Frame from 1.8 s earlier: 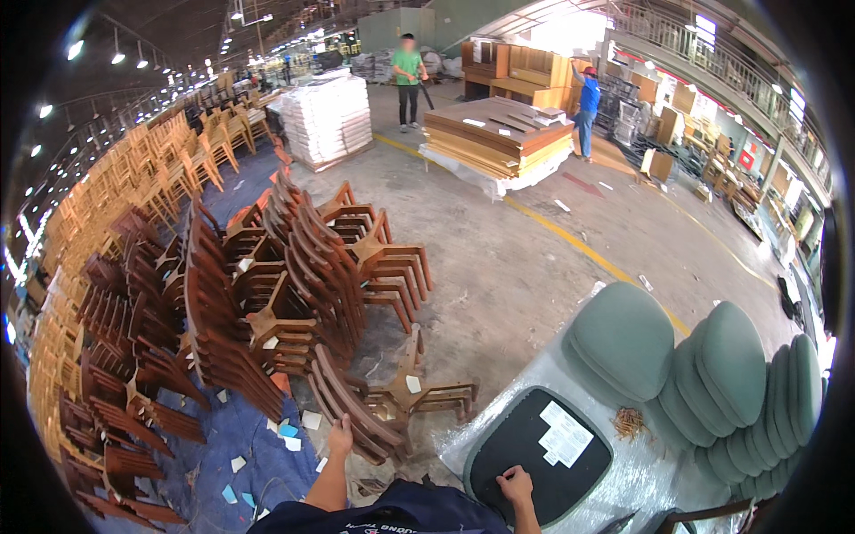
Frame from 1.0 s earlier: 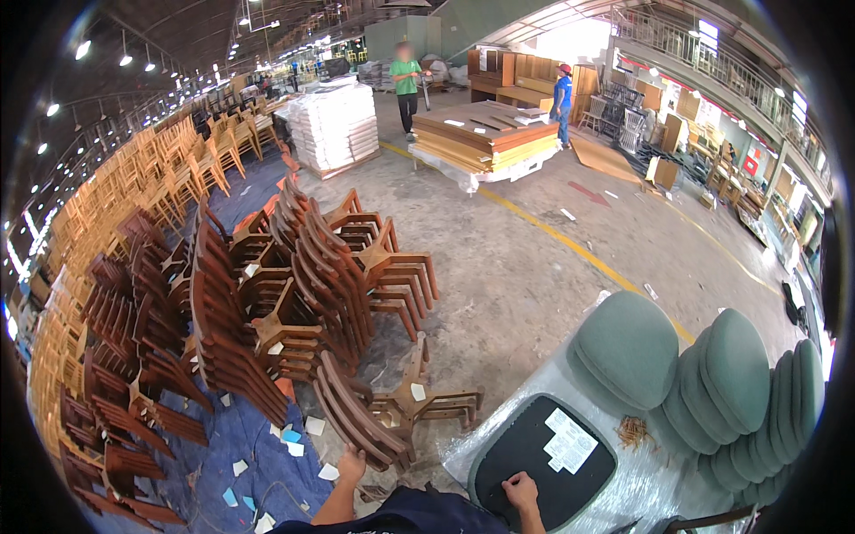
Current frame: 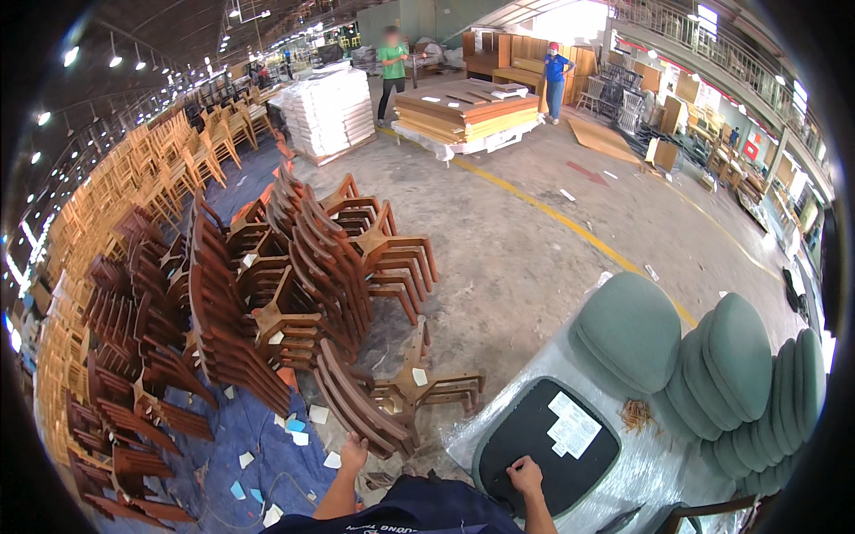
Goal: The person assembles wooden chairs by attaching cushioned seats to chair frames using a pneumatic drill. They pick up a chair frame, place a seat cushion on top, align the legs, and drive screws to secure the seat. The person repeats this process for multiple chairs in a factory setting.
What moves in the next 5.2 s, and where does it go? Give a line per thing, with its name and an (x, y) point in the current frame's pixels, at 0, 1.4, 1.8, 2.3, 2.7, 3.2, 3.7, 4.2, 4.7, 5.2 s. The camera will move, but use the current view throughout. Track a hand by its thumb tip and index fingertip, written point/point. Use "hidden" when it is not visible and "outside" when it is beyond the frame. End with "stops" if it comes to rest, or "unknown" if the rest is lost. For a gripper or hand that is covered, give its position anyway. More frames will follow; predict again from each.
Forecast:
left hand: (368, 439)/(358, 435) (355, 441)/(343, 420) (356, 439)/(346, 417) (360, 439)/(351, 425) (356, 438)/(355, 434) (356, 448)/(337, 418) (357, 446)/(337, 415) (355, 448)/(333, 414) (355, 448)/(332, 415) (365, 318)/(358, 303)

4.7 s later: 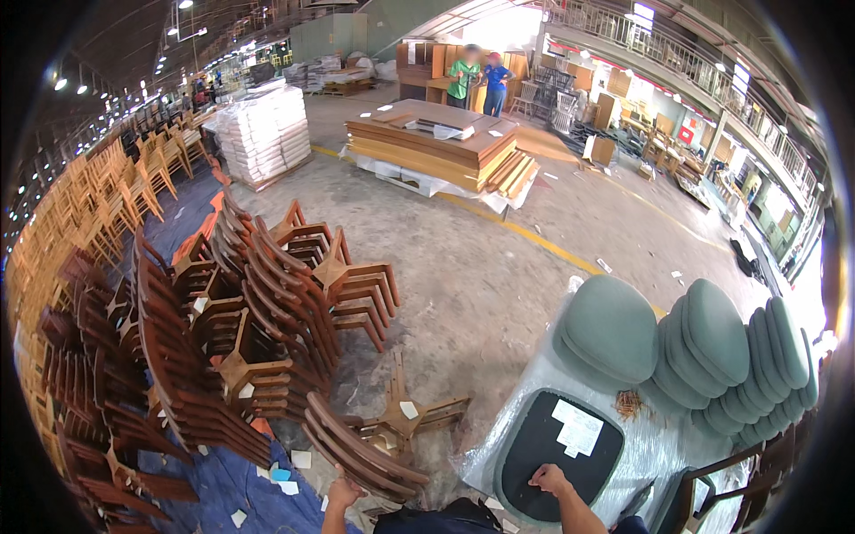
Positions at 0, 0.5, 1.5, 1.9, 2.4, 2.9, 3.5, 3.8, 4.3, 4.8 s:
left hand: (366, 495)/(332, 465) (354, 363)/(342, 348) (375, 467)/(361, 461) (354, 470)/(337, 466) (354, 470)/(335, 464) (367, 476)/(348, 472) (361, 474)/(345, 469) (356, 474)/(329, 467) (352, 450)/(332, 445) (422, 447)/(407, 432)

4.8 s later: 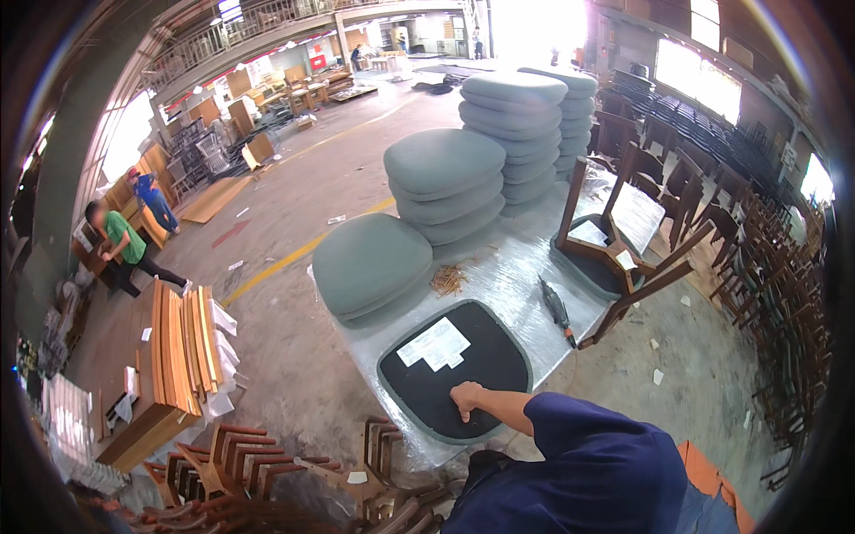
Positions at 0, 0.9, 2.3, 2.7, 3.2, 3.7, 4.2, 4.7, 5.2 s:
dark brown wooden chair frame: (361, 486) (361, 486) (336, 494) (322, 509) (655, 222) (691, 193) (668, 222) (517, 363) (473, 378)
left hand: (389, 489)/(373, 492) (434, 530)/outside (436, 531)/outside (405, 518)/(428, 480) (603, 360)/(604, 382) (723, 192)/(720, 194) (807, 244)/(810, 238) (568, 401)/(558, 412) (478, 428)/(468, 437)
right hand: (468, 421)/(463, 405) (476, 412)/(475, 396) outside/(352, 529) outside (763, 248)/(756, 235) (743, 287)/(729, 258) (677, 351)/(657, 374) (568, 434)/(563, 434) (542, 381)/(532, 390)

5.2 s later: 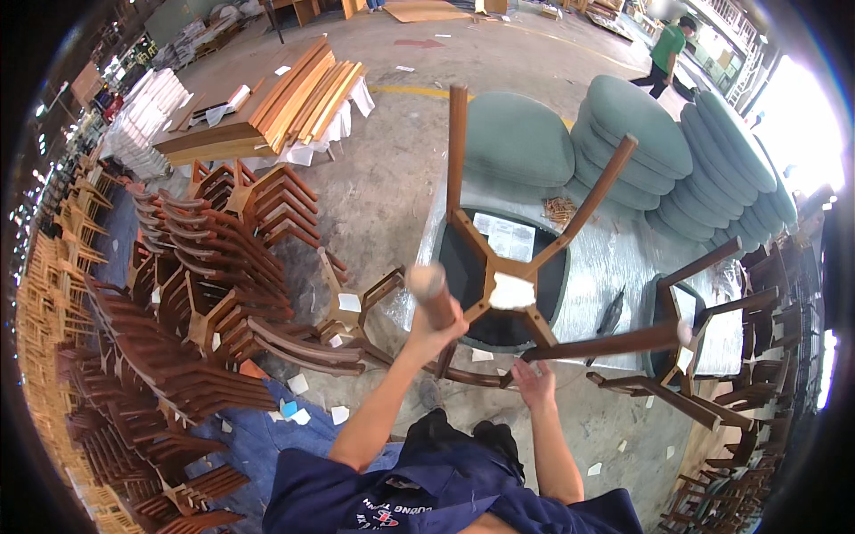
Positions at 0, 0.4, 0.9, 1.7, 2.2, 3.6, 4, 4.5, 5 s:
dark brown wooden chair frame: (509, 291) (504, 311) (502, 309) (505, 316) stops
handful of brass screws: hidden hidden hidden hidden hidden (537, 203) (534, 183) (573, 299) (536, 279)
left hand: (469, 324)/(456, 321) (446, 363)/(439, 331) (453, 325)/(449, 329) (439, 355)/(443, 327) (450, 383)/(442, 380) (553, 207)/(552, 207) (536, 176)/(542, 176) (579, 295)/(576, 310) (542, 277)/(541, 290)
right hand: (545, 359)/(532, 357) (555, 346)/(546, 352) (522, 346)/(526, 341) (522, 391)/(550, 354) (525, 373)/(536, 347) (522, 441)/(522, 443) (553, 413)/(550, 412) (583, 311)/(574, 303) (584, 281)/(577, 282)

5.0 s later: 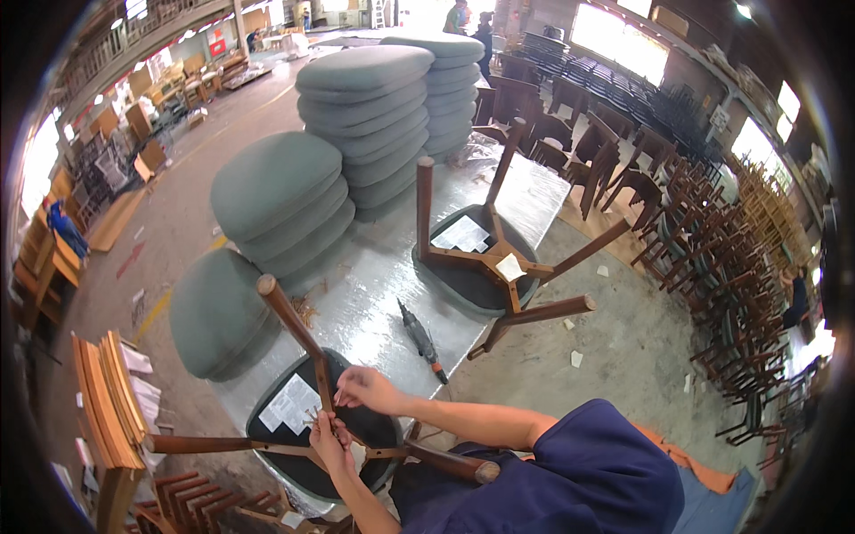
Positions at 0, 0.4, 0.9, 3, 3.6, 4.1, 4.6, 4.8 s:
handful of brass screws: (319, 419) (313, 436) (305, 453) (350, 470) (363, 449) (396, 482) (393, 526) outside
left hand: (320, 413)/(332, 418) (317, 432)/(329, 435) (303, 451)/(320, 453) (350, 471)/(354, 471) (362, 444)/(370, 452) (396, 480)/(397, 477) (383, 526)/(380, 523) outside
right hand: (341, 383)/(341, 386) (373, 369)/(373, 368) (328, 369)/(325, 363) (275, 444)/(276, 442) (366, 448)/(360, 443) (417, 432)/(409, 423) (398, 431)/(400, 425) (384, 436)/(387, 432)

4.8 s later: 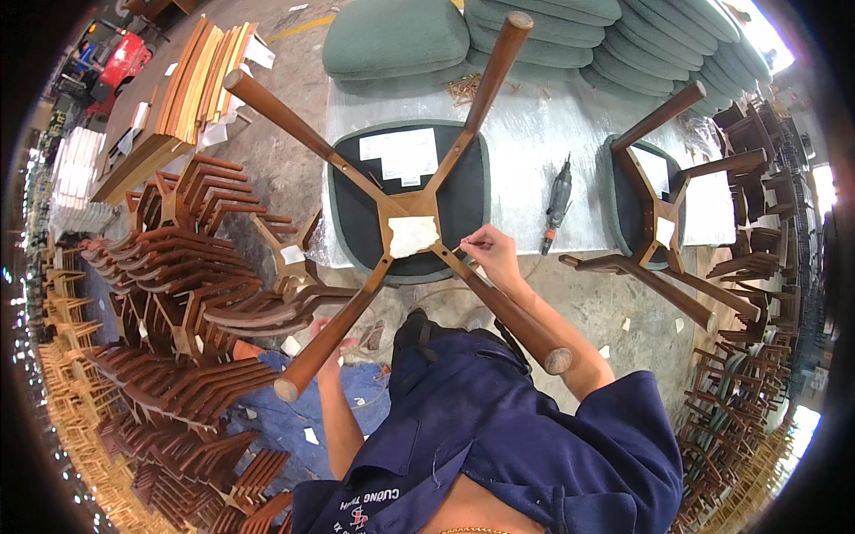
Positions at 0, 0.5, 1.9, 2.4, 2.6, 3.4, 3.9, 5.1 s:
handful of brass screws: (334, 336) (346, 263) hidden hidden hidden hidden hidden hidden
handful of brass screws: hidden hidden hidden hidden hidden (451, 86) (541, 124) (536, 166)
left hand: (333, 324)/(332, 321) (355, 262)/(352, 258) (415, 325)/(415, 321) (549, 228)/(545, 224) (507, 148)/(507, 139) (457, 79)/(451, 84) (537, 120)/(542, 122) (537, 150)/(536, 153)
right hand: (463, 245)/(469, 243) (449, 256)/(456, 254) (515, 228)/(516, 229) (615, 344)/(609, 345) (641, 345)/(640, 341) (657, 178)/(658, 181) (639, 167)/(642, 165) (626, 171)/(632, 170)

